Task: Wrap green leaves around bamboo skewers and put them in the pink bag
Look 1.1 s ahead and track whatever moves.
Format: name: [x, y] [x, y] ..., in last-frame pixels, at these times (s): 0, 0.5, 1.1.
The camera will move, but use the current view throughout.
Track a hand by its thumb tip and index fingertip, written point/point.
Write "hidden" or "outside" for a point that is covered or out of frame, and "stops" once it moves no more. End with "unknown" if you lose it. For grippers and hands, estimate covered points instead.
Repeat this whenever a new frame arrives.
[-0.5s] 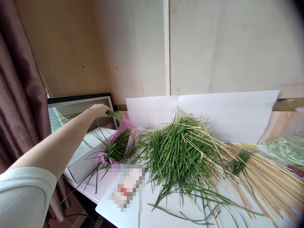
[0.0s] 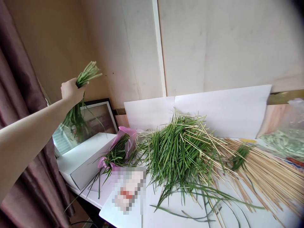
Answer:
bunch of green chive leaves: [76, 104] [144, 133] [179, 192]
left hand: [87, 87]/[79, 89] [186, 142]/[180, 140] [226, 212]/[220, 198]

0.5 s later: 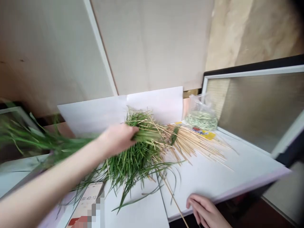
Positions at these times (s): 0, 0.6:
bunch of green chive leaves: [88, 143] [140, 185]
left hand: [135, 139]/[131, 138] [171, 179]/[167, 172]

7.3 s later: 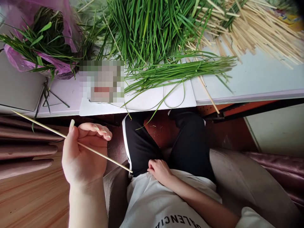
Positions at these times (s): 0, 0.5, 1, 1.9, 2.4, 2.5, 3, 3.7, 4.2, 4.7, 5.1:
bamboo skewer: [73, 141] [73, 139] [68, 141] [65, 154] [103, 132] [110, 128] [148, 105] [265, 85] [239, 79] [225, 82] [225, 83]
single chive leaf: hidden hidden hidden hidden hidden hidden hidden hidden hidden [191, 65] [195, 60]
left hand: [73, 124]/[96, 130] [73, 125]/[95, 131] [64, 124]/[86, 131] [50, 133]/[71, 142] unknown
right hand: [149, 170]/[149, 169] [150, 169]/[150, 169] [135, 162]/[130, 149] [170, 123]/[167, 119] [178, 131]/[180, 129] unknown

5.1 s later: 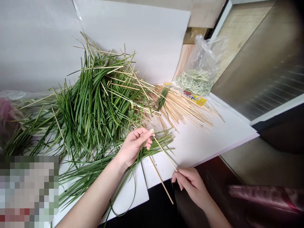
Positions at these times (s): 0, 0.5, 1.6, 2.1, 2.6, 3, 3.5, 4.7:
single chive leaf: [134, 172] [134, 174] [134, 175] [137, 191] [136, 186] [135, 181] stops
left hand: [155, 132]/[152, 139] [156, 133]/[151, 141] [161, 139]/[157, 144] [178, 166]/[176, 169] [162, 149]/[161, 146] [155, 132]/[153, 134] [155, 133]/[153, 138] [161, 139]/[158, 145]

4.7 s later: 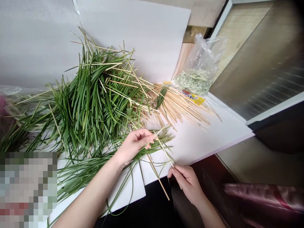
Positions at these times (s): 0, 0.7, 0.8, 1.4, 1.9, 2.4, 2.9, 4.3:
left hand: [158, 137]/[155, 142] [153, 132]/[150, 137] stops

